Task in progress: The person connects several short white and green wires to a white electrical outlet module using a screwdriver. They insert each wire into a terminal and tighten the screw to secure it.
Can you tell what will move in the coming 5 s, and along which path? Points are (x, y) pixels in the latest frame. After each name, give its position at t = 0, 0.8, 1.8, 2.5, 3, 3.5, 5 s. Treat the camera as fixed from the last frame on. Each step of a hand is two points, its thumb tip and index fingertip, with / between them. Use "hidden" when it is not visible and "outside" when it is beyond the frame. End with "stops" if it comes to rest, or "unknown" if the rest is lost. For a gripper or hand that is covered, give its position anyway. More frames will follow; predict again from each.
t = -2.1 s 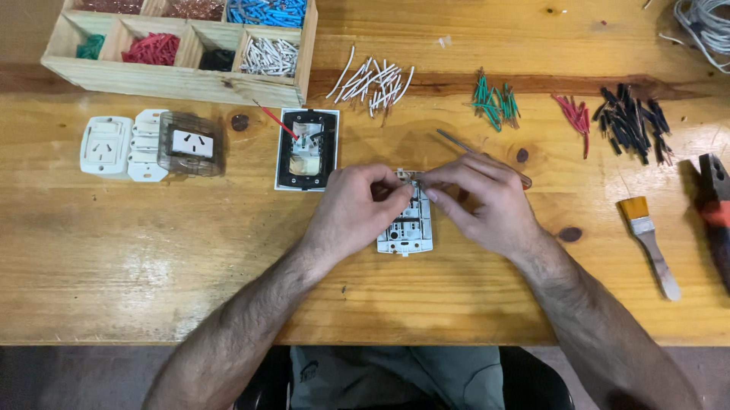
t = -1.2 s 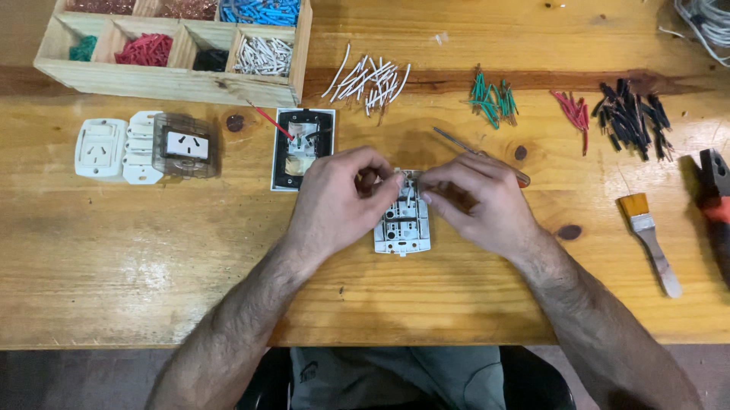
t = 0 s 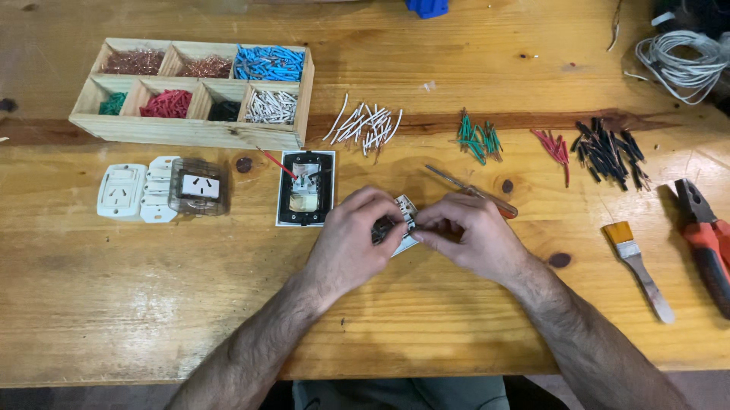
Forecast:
short white wire: (411, 225) (409, 228) (396, 221) (396, 227) (401, 228) (407, 230) hidden
left hand: (405, 225)/(400, 221) (405, 226)/(396, 220) (387, 227)/(386, 219) (396, 238)/(388, 219) (394, 232)/(388, 223) (411, 243)/(401, 235) (391, 229)/(397, 224)
right hand: (416, 236)/(414, 222) (418, 238)/(413, 225) (410, 229)/(402, 223) (403, 236)/(398, 224) (404, 231)/(401, 223) (409, 222)/(409, 218) (407, 304)/(412, 294)

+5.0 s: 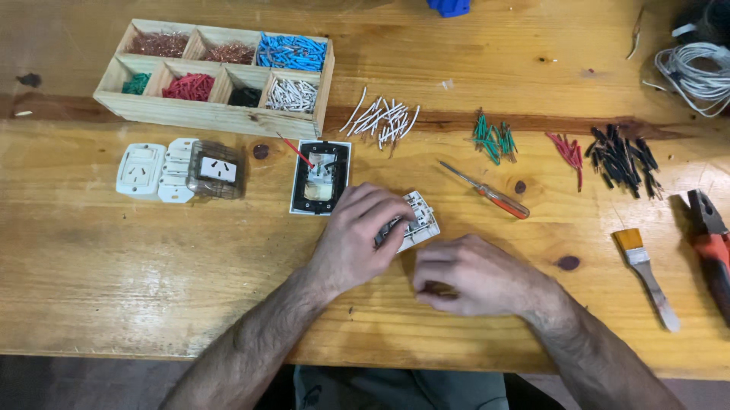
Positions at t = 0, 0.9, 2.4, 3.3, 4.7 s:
short white wire: hidden (428, 236) (425, 227) (424, 220) (412, 219)
left hand: (406, 222)/(412, 217) (425, 234)/(426, 232) (418, 230)/(420, 226) (411, 225)/(414, 219) (403, 232)/(410, 216)
right hand: (417, 297)/(422, 287) (432, 240)/(430, 232) (431, 228)/(435, 219) (435, 220)/(434, 212) (427, 223)/(421, 203)

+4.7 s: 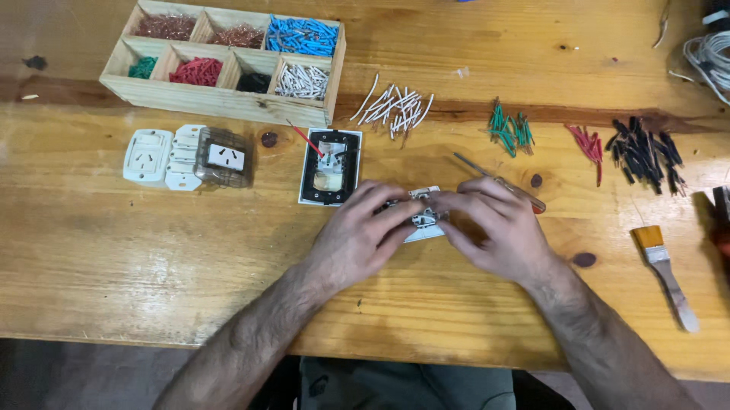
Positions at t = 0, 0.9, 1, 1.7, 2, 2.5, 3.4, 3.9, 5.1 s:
left hand: (414, 226)/(422, 210) (424, 214)/(422, 210) (425, 215)/(423, 209) (422, 218)/(424, 210) (421, 228)/(429, 213) (426, 223)/(434, 218) (431, 212)/(434, 215) (426, 218)/(430, 219) (421, 228)/(434, 225)
right hand: (439, 217)/(433, 197) (439, 220)/(435, 211) (439, 224)/(435, 214) (437, 223)/(433, 218) (438, 221)/(434, 220) (436, 223)/(436, 216) (438, 224)/(439, 212) (438, 223)/(438, 211) (441, 223)/(440, 226)

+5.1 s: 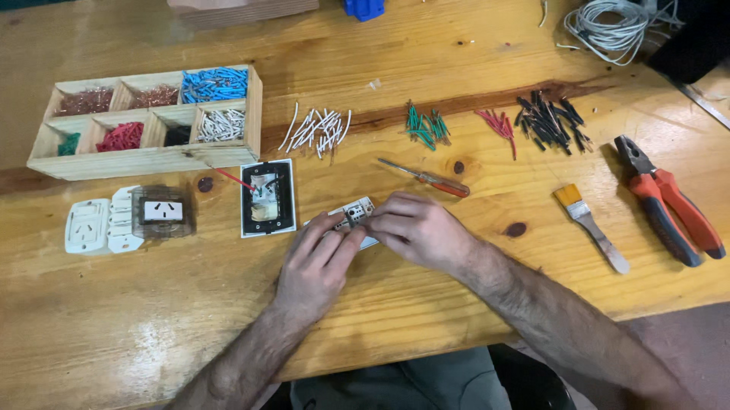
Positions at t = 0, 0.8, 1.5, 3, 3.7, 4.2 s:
orange-handled screwdriver: (424, 177) (424, 177) (423, 174) (418, 218) (414, 221) (413, 222)
left hand: (350, 236)/(363, 231) (367, 240)/(363, 218) (367, 257)/(366, 215) (357, 267)/(358, 227) stops
right hand: (368, 228)/(367, 231) (370, 217)/(366, 217) (425, 180)/(433, 163) (427, 230)/(428, 210) (415, 231)/(419, 220) (408, 234)/(413, 225)

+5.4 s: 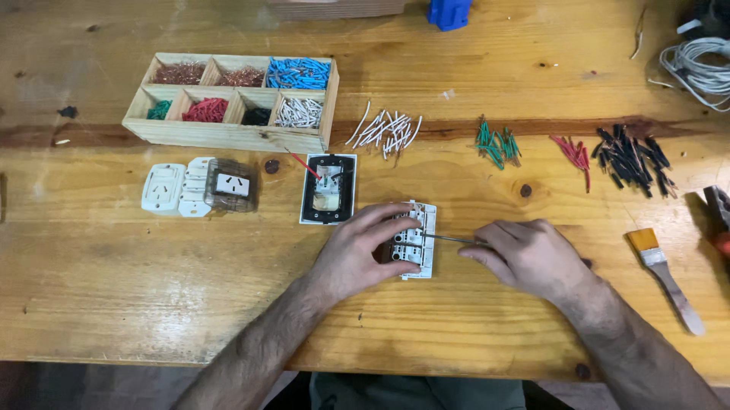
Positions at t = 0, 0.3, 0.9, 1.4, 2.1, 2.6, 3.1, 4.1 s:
orange-handled screwdriver: (474, 243) (475, 242) (471, 243) (473, 240) (478, 241) (483, 236) (486, 230) (487, 239)
left hand: (415, 270)/(417, 224) (415, 270)/(419, 223) (413, 270)/(419, 224) (417, 268)/(418, 223) (424, 266)/(431, 230) (424, 264)/(431, 230) (423, 261)/(424, 234) (421, 275)/(425, 241)
right hand: (467, 249)/(477, 242) (467, 251)/(476, 242) (464, 256)/(471, 241) (465, 252)/(472, 242) (471, 254)/(476, 238) (478, 247)/(483, 235) (475, 245)/(491, 225) (480, 248)/(500, 233)

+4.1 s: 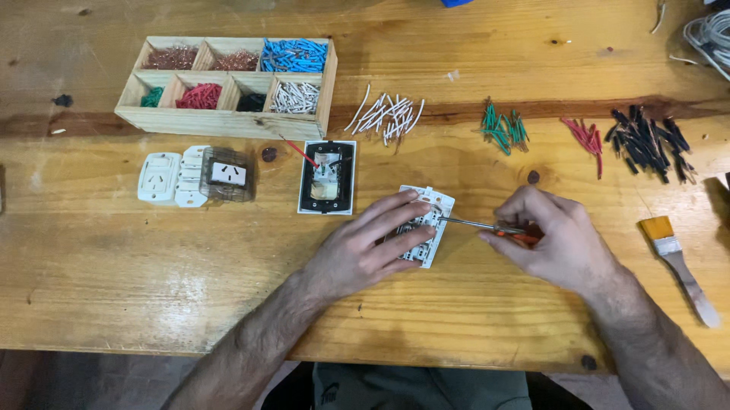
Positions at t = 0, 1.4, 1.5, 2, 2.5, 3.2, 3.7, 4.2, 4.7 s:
orange-handled screwdriver: (493, 228) (493, 231) (491, 229) (489, 231) (491, 231) (487, 233) (491, 219) (483, 212) (482, 210)
left hand: (423, 265)/(427, 230) (423, 264)/(427, 236) (421, 260)/(427, 234) (423, 264)/(426, 236) (418, 256)/(426, 235) (420, 255)/(428, 236) (425, 263)/(419, 216) (425, 261)/(412, 203) (424, 257)/(412, 195)
right hand: (485, 237)/(507, 222) (481, 243)/(501, 230) (484, 242)/(498, 231) (480, 242)/(496, 235) (483, 243)/(498, 229) (486, 239)/(489, 231) (490, 224)/(498, 220) (485, 222)/(493, 205) (483, 220)/(492, 201)

